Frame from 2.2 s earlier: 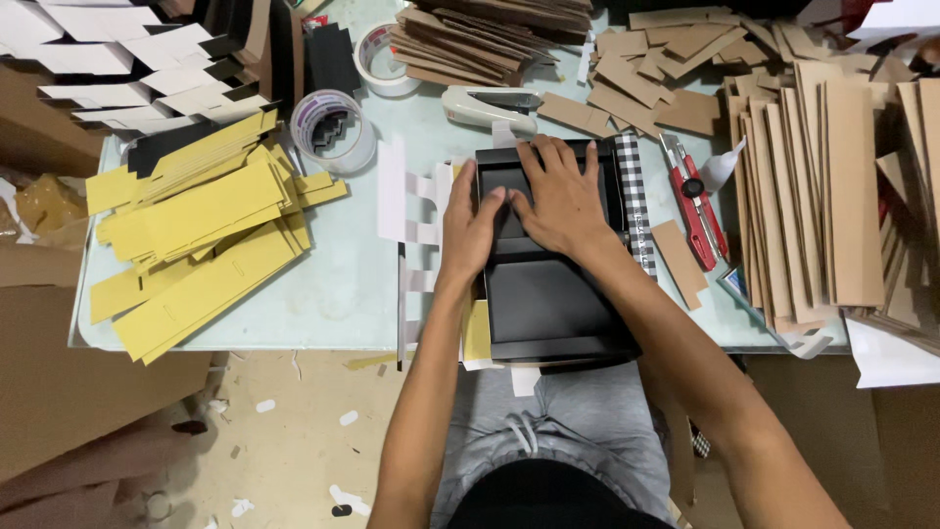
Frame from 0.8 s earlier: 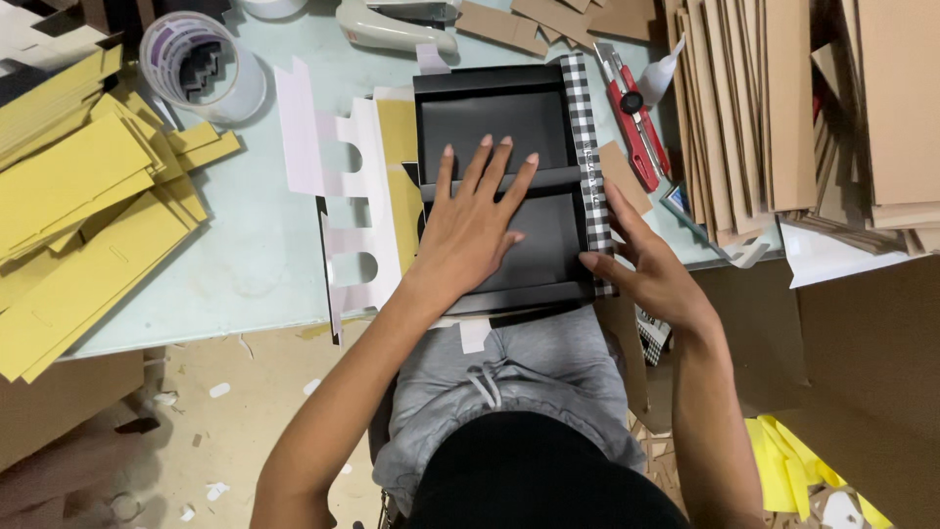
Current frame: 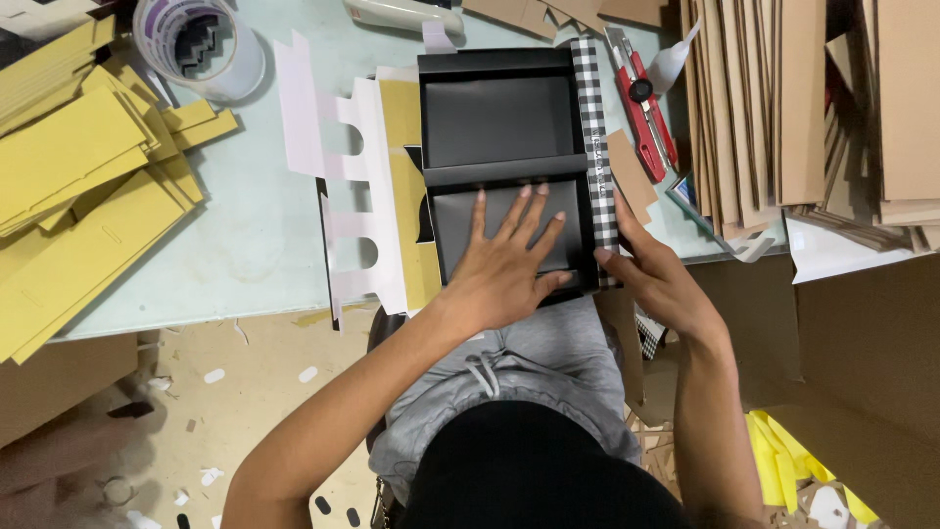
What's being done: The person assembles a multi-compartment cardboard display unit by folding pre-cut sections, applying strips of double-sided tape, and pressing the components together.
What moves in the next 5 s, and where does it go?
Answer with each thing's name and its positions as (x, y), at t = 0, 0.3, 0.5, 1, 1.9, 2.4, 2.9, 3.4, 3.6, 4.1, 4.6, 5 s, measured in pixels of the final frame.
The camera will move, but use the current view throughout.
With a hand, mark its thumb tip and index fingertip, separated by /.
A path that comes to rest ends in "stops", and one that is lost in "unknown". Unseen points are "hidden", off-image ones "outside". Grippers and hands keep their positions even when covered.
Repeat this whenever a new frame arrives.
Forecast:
left hand: (572, 274)/(561, 218) (570, 290)/(566, 227) (571, 284)/(572, 225) (386, 145)/(376, 106) (454, 88)/(412, 43) (569, 164)/(570, 120) (554, 158)/(560, 135) (549, 163)/(558, 133) (549, 158)/(562, 132) (422, 116)/(406, 62) (461, 134)/(419, 94) (459, 182)/(415, 136)
right hand: (604, 253)/(612, 186) (611, 259)/(617, 200) (601, 255)/(612, 193) (600, 141)/(616, 97) (581, 79)/(588, 45) (592, 77)/(584, 49) (585, 166)/(599, 107) (589, 159)/(589, 109) (592, 162)/(593, 113) (589, 150)/(601, 91) (575, 101)/(579, 58) (574, 98)/(578, 55)

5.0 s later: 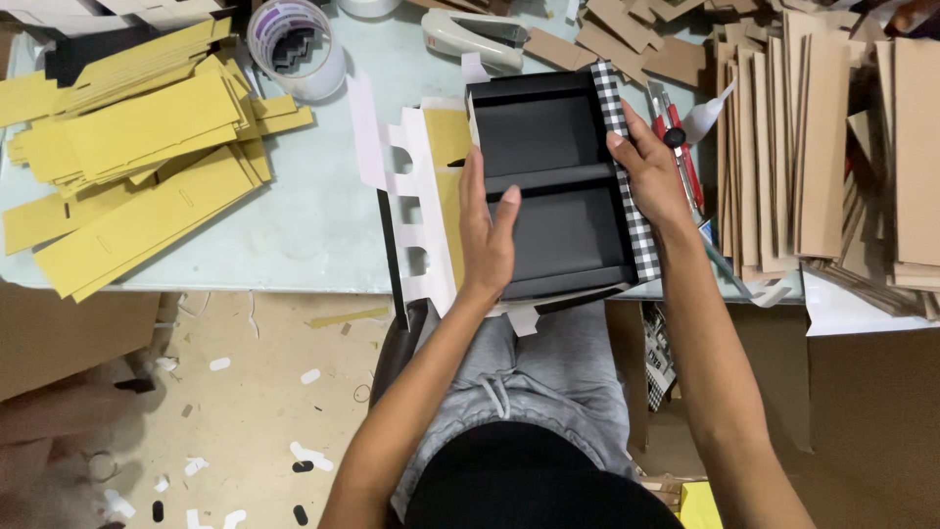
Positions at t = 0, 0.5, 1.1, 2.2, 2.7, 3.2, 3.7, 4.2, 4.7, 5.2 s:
black cardboard display box with checkered edge: (546, 182) (547, 176) (547, 176) (535, 172) (539, 167) (537, 173) (538, 164) (532, 168) (536, 166) (546, 163)
left hand: (510, 191)/(475, 148) (573, 237)/(547, 162) (538, 296)/(538, 279) (573, 247)/(491, 183) (560, 353)/(564, 289) (476, 275)/(441, 240) (561, 405)/(582, 356) (451, 261)/(457, 252) (466, 249)/(452, 211) (484, 206)/(453, 203)
right hand: (617, 137)/(625, 100) (612, 130)/(622, 96) (606, 135)/(618, 95) (607, 128)/(600, 104) (600, 127)/(597, 105) (608, 124)/(609, 105) stops

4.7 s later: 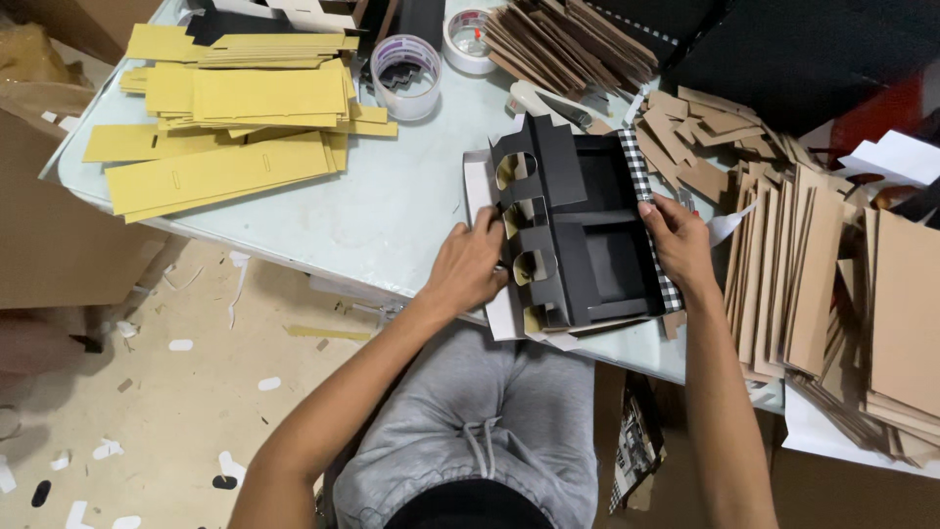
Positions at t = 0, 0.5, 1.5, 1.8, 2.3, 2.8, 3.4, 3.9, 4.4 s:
black cardboard display box with checkered edge: (579, 222) (586, 223) (590, 224) (586, 222) (587, 227) (596, 219) (597, 217) (599, 207) (602, 208)
left hand: (499, 275)/(498, 238) (524, 244)/(496, 235) (527, 275)/(503, 241) (534, 266)/(509, 245) (515, 268)/(502, 249) (558, 352)/(572, 337) (601, 322)/(639, 293) (588, 323)/(634, 291) (581, 338)/(592, 304)
right hand: (644, 205)/(651, 193) (643, 204)/(649, 191) (640, 199)/(645, 180) (644, 195)/(648, 175) (595, 274)/(596, 250) (646, 305)/(625, 289) (595, 330)/(606, 313) (616, 331)/(618, 322) (654, 301)/(654, 286)

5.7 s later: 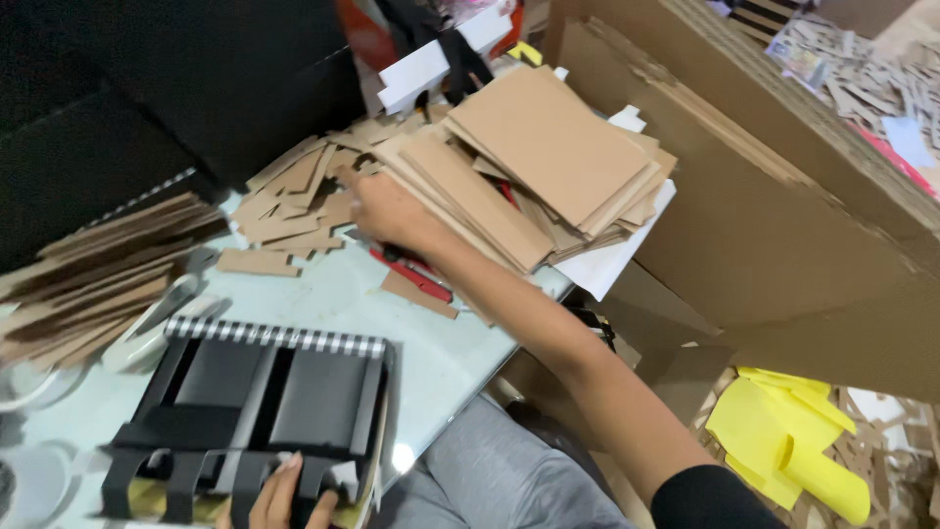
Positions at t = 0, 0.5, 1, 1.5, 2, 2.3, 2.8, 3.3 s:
black cardboard display box with checkered edge: (253, 419) (251, 423) (242, 428) (248, 409) (252, 393) (241, 405) stops
left hand: (354, 510)/(347, 498) (359, 505)/(349, 481) (357, 511)/(343, 467) (372, 463)/(349, 435) (349, 485)/(335, 436) outside/(382, 525) (400, 491)/(402, 481) (382, 496)/(389, 495)
right hand: (352, 213)/(338, 175) (342, 227)/(331, 193) (363, 451)/(378, 444) (369, 450)/(382, 441) (370, 448)/(365, 457) (381, 477)/(368, 481) (373, 485)/(367, 491) (378, 459)/(368, 461)

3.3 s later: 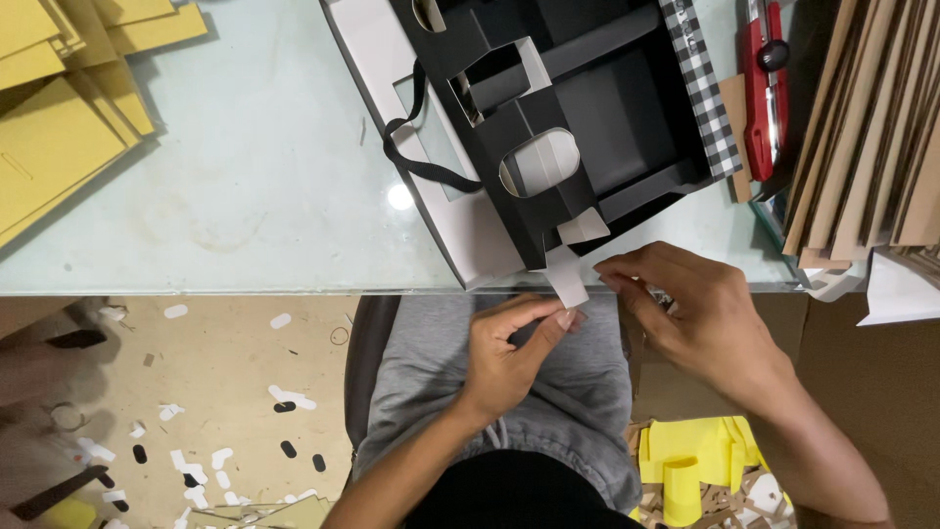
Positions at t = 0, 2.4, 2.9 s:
black cardboard display box with checkered edge: (540, 71) (550, 124) (550, 124)
right hand: (611, 282)/(597, 271) (606, 335)/(587, 299) (627, 306)/(614, 273)

